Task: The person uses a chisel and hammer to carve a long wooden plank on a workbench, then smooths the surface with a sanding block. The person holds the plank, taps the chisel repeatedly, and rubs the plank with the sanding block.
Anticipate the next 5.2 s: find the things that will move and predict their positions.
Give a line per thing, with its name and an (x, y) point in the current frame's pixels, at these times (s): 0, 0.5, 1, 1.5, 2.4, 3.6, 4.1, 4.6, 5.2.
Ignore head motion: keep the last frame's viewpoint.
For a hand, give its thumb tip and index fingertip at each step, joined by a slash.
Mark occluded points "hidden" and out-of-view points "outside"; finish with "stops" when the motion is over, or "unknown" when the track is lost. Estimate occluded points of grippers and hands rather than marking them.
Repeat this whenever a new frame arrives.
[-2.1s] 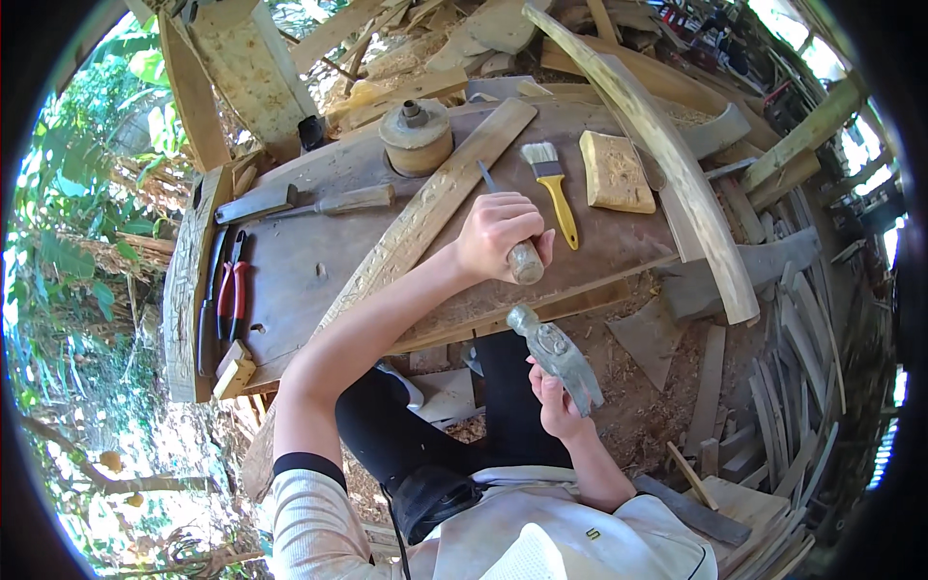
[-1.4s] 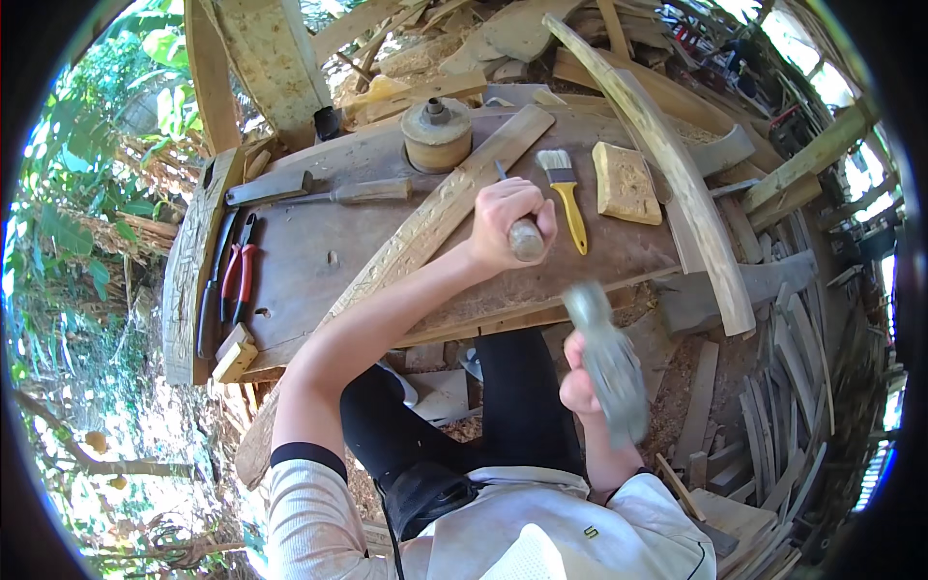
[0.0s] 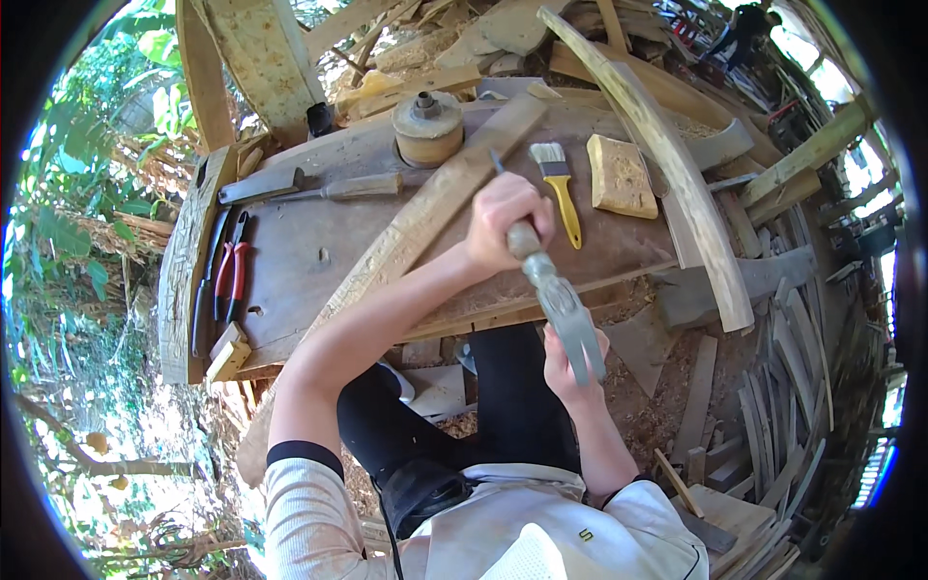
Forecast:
wooden-handled narrow chisel: (515, 212) (511, 207) (519, 205) (481, 218) (494, 202) (501, 212) (492, 204) (494, 202) (499, 194)
claw hammer: (568, 325) (559, 322) (572, 321) (589, 266) (582, 264) (560, 373) (540, 321) (534, 316) (573, 360)
left hand: (547, 200)/(529, 216) (548, 198)/(531, 214) (552, 203)/(537, 218) (508, 222)/(490, 227) (517, 196)/(499, 203) (529, 195)/(515, 212) (520, 186)/(506, 205) (526, 182)/(511, 199) (524, 176)/(512, 192)
right hand: (551, 335)/(556, 336) (543, 329)/(546, 326) (546, 329)/(544, 323) (574, 273)/(568, 274) (567, 268)/(563, 272) (534, 366)/(544, 336) (534, 342)/(544, 332) (525, 330)/(539, 318) (539, 325)/(549, 307)

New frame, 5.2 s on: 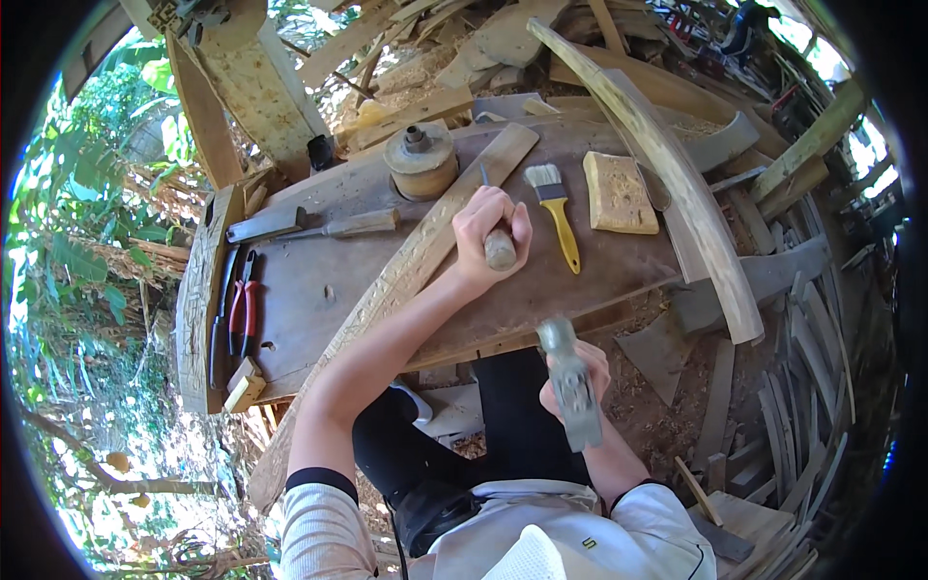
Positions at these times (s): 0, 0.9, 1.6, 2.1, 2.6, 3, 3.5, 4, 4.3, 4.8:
wooden-handled narrow chisel: (493, 226) (505, 229) (491, 229) (490, 223) (495, 227) (501, 233) (511, 237) (498, 216) (320, 160) (324, 281)
claw hammer: (571, 386) (602, 341) (615, 397) (602, 403) (628, 376) (587, 333) (605, 366) (584, 386) (546, 419) (524, 406)
left hand: (517, 206)/(506, 224) (534, 211)/(518, 229) (527, 202)/(510, 223) (529, 194)/(514, 219) (536, 201)/(522, 223) (542, 214)/(528, 235) (553, 224)/(536, 243) (535, 189)/(521, 210) (339, 118)/(348, 150) (362, 267)/(345, 247)
right hand: (537, 353)/(546, 336) (583, 352)/(571, 342) (569, 394)/(575, 383) (551, 359)/(553, 346) (566, 340)/(570, 338) (560, 347)/(563, 342) (569, 344)/(570, 341) (569, 391)/(561, 382) (535, 429)/(539, 420) (512, 420)/(514, 409)

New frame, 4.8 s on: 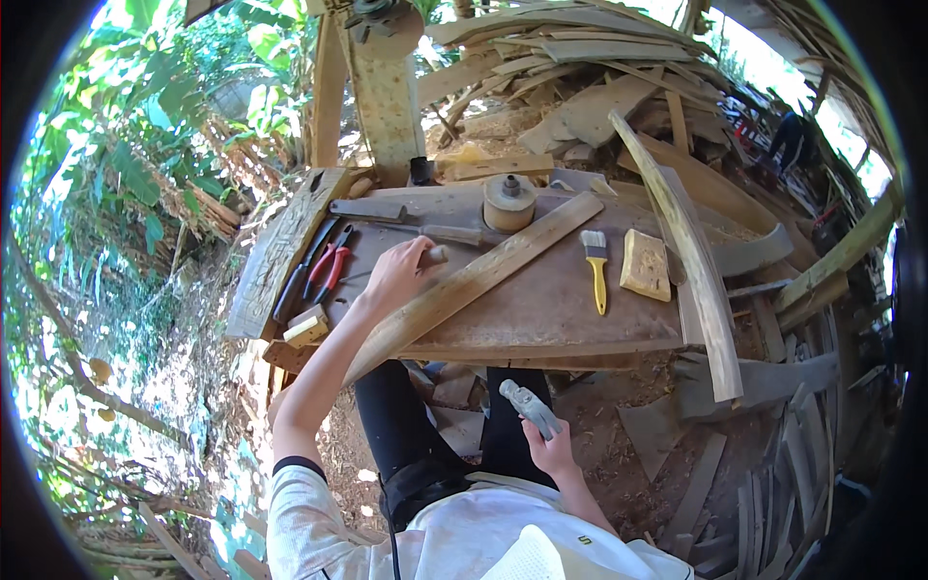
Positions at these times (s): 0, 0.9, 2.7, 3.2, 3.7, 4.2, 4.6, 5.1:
claw hammer: (535, 413) (524, 384) (354, 268) (356, 282) stops
long carved wooden plank: (438, 302) (438, 302) (467, 290) (474, 289) (473, 290) (464, 294) (459, 300) (447, 304)
round sanding disc: (672, 264) (672, 264) (672, 264) (675, 261) (677, 259) (505, 278) (549, 256) (518, 265)
left hand: (440, 268)/(432, 248) (468, 427)/(463, 391) (352, 297)/(336, 301) (402, 354)/(395, 316) (396, 354)/(398, 322) (395, 353)/(397, 323) (398, 353)/(399, 323) (394, 355)/(392, 327)
right hand: (522, 424)/(525, 417) (512, 386)/(508, 382) (478, 329)/(486, 285) (640, 250)/(665, 235) (661, 243)/(660, 238) (495, 295)/(489, 282) (544, 262)/(536, 251) (528, 270)/(520, 261)

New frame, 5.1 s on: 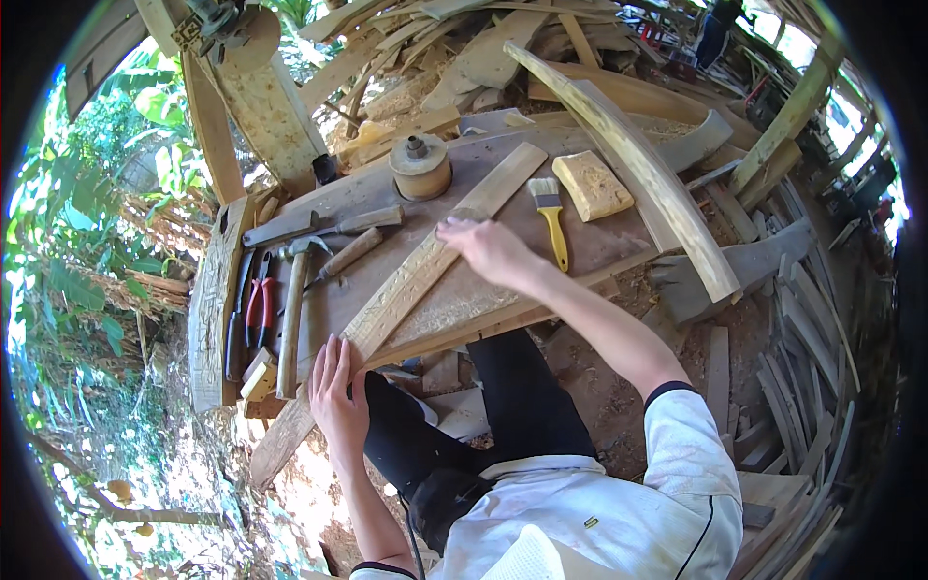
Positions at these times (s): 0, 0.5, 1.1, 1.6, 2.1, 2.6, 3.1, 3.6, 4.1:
long carved wooden plank: (397, 293) (394, 300) (399, 300) (391, 306) (389, 309) (379, 319) (387, 322) (395, 307) (382, 316)
round sanding disc: (460, 226) (467, 224) (506, 198) (494, 201) (472, 223) (453, 234) (416, 278) (367, 339) (377, 331)
left hand: (360, 368)/(348, 339) (364, 367)/(352, 337) (366, 367)/(349, 337) (363, 370)/(345, 339) (363, 374)/(344, 344) (366, 373)/(340, 343) (311, 446)/(295, 437) (262, 462)/(274, 457) (275, 500)/(288, 502)
right hand: (473, 227)/(462, 221) (461, 246)/(446, 238) (481, 226)/(471, 218) (491, 204)/(487, 211) (481, 223)/(474, 217) (445, 254)/(432, 246) (414, 300)/(400, 288) (370, 356)/(354, 343) (370, 364)/(359, 349)

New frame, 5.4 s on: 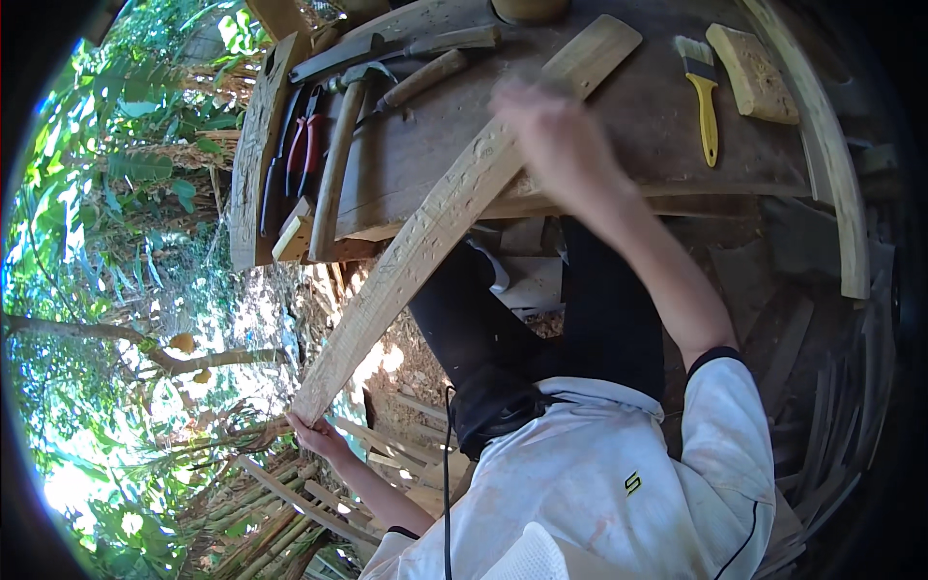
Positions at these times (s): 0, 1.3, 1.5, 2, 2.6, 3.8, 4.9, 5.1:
long carved wooden plank: (452, 203) (458, 210) (457, 210) (460, 194) (477, 193) (478, 222) (486, 212) (475, 218)
round sanding disc: (534, 97) (578, 87) (559, 98) (399, 286) (357, 345) (498, 185) (609, 58) (557, 109)
left hand: (285, 411)/(296, 404) (286, 419)/(295, 408) (291, 421)/(300, 410) (292, 412)/(296, 403) (320, 392)/(321, 381) (310, 406)/(320, 388) (279, 420)/(283, 405) (276, 424)/(279, 410)
right hand: (523, 127)/(509, 115) (542, 135)/(524, 125) (551, 130)/(532, 110) (401, 316)/(380, 288) (374, 378)/(348, 350) (486, 232)/(470, 208) (600, 93)/(588, 81) (577, 118)/(562, 103)

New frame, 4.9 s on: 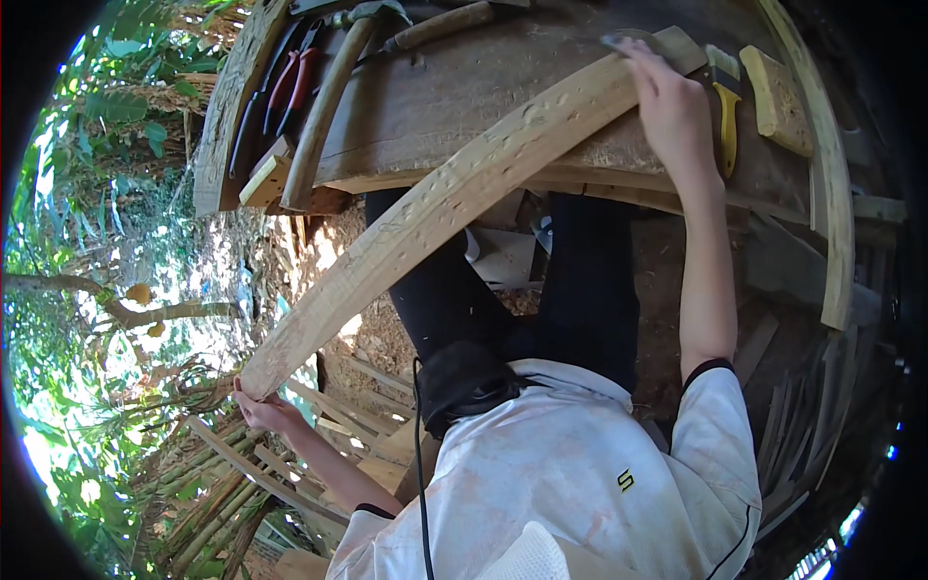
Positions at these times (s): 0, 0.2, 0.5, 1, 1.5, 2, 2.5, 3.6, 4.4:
long carved wooden plank: (464, 183) (451, 188) (442, 194) (443, 199) (447, 185) (447, 185) (445, 182) (437, 169) (461, 146)
round sanding disc: (634, 45) (571, 84) (554, 97) (550, 87) (542, 83) (549, 83) (549, 82) (571, 18) (591, 20)
left hand: (233, 391)/(238, 375) (230, 395)/(233, 380) (227, 405)/(230, 389) (232, 411)/(235, 395) (239, 394)/(244, 377) (289, 353)/(265, 344) (351, 304)/(339, 256) (354, 296)/(347, 283) (348, 293)/(344, 277)
right hand: (618, 77)/(607, 63) (591, 96)/(576, 79) (578, 106)/(554, 91) (530, 149)/(511, 122) (524, 117)/(514, 97) (534, 103)/(528, 82) (534, 102)/(529, 85) (566, 48)/(549, 29) (611, 29)/(594, 17)

